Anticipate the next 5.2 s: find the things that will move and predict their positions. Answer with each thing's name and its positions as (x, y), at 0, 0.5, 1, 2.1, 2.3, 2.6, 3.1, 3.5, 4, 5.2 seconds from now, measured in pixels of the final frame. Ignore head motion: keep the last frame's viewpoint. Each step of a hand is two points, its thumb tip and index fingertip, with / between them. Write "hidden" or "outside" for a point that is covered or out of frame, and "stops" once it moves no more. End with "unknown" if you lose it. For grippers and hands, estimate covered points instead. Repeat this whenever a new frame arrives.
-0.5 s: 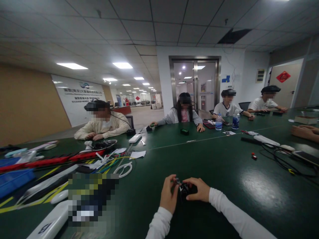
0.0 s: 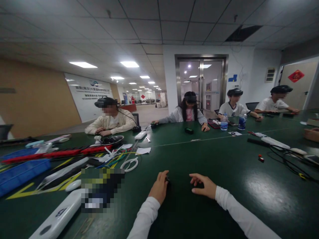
small black mechanical device: (168, 183) (130, 189) (130, 189) (146, 185) (176, 185) (194, 185) (192, 186) (191, 185) (160, 180) (132, 184)
small silver metal part: (166, 179) (122, 183) (124, 184) hidden hidden hidden (170, 172) (182, 176) (160, 176) hidden
left hand: (165, 182)/(169, 172) (123, 185)/(123, 177) (126, 186)/(124, 178) (150, 184)/(152, 175) (175, 187)/(178, 177) (188, 188)/(191, 178) (171, 175)/(166, 170) (181, 180)/(179, 171) (159, 180)/(160, 168) (131, 183)/(129, 173)
right hand: (194, 191)/(191, 175) (200, 183)/(197, 173) (199, 184)/(196, 175) (198, 185)/(195, 177) (196, 192)/(192, 178) (194, 196)/(190, 178) (194, 194)/(191, 179) (194, 194)/(190, 178) (197, 185)/(194, 175) (199, 183)/(197, 176)

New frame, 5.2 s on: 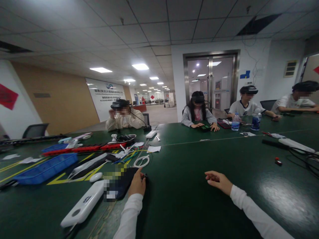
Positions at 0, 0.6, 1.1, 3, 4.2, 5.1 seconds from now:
small black mechanical device: (145, 178) (145, 178) (145, 178) (153, 175) (207, 177) (176, 171)
left hand: (144, 177)/(142, 168) (144, 178)/(143, 168) (144, 179)/(144, 169) (152, 175)/(152, 168) (176, 164)/(170, 161) (173, 172)/(175, 162)

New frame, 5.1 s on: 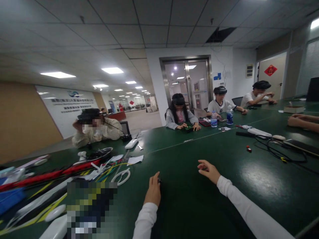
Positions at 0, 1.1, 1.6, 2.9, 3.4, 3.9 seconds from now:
small black mechanical device: (159, 183) (116, 210) (116, 210) (116, 210) (116, 210) (119, 210)
left hand: (157, 184)/(159, 172) (112, 208)/(111, 197) (113, 209)/(111, 197) (115, 208)/(113, 197) (116, 208)/(116, 197) (117, 210)/(119, 203)
right hand: (199, 171)/(198, 162) (200, 177)/(198, 170) (201, 177)/(198, 170) (201, 178)/(198, 173) stops

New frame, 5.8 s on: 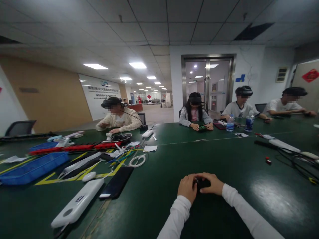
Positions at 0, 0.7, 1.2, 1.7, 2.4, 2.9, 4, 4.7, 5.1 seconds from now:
small black mechanical device: (201, 184) (200, 182) (200, 181) (173, 175) (144, 179) (144, 179) (144, 179) (145, 179) (179, 179)
small silver metal part: hidden (175, 167) (194, 175) (171, 171) (139, 174) (139, 176) hidden hidden hidden
left hand: (195, 185)/(197, 177) (175, 169)/(172, 164) (193, 178)/(195, 172) (170, 173)/(172, 166) (139, 176)/(138, 168) (140, 177)/(139, 169) (141, 178)/(140, 170) (144, 179)/(144, 171) (177, 180)/(180, 171)
right hand: (201, 193)/(196, 176) (202, 191)/(197, 174) (201, 190)/(197, 174) (205, 175)/(203, 171) (207, 179)/(204, 175) (207, 179)/(204, 175) (206, 179)/(204, 175) (206, 180)/(203, 176) (197, 186)/(195, 177)

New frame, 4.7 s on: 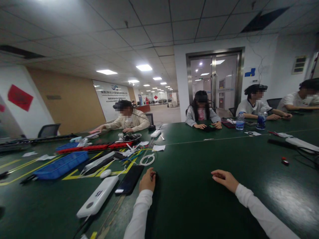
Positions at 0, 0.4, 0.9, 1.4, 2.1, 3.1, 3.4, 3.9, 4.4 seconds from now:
small black mechanical device: (155, 177) (187, 177) (202, 182) (202, 182) (175, 173) (148, 177) stops
small silver metal part: hidden hidden hidden (182, 167) (175, 170) hidden hidden hidden hidden
left hand: (154, 176)/(154, 169) (186, 178)/(188, 170) (196, 181)/(199, 173) (181, 169)/(176, 165) (173, 174)/(176, 166) (143, 175)/(142, 168) stops
right hand: (214, 178)/(212, 175) (206, 184)/(203, 175) (202, 190)/(199, 176) (203, 187)/(200, 174) (212, 176)/(210, 167) (216, 176)/(214, 170) stops

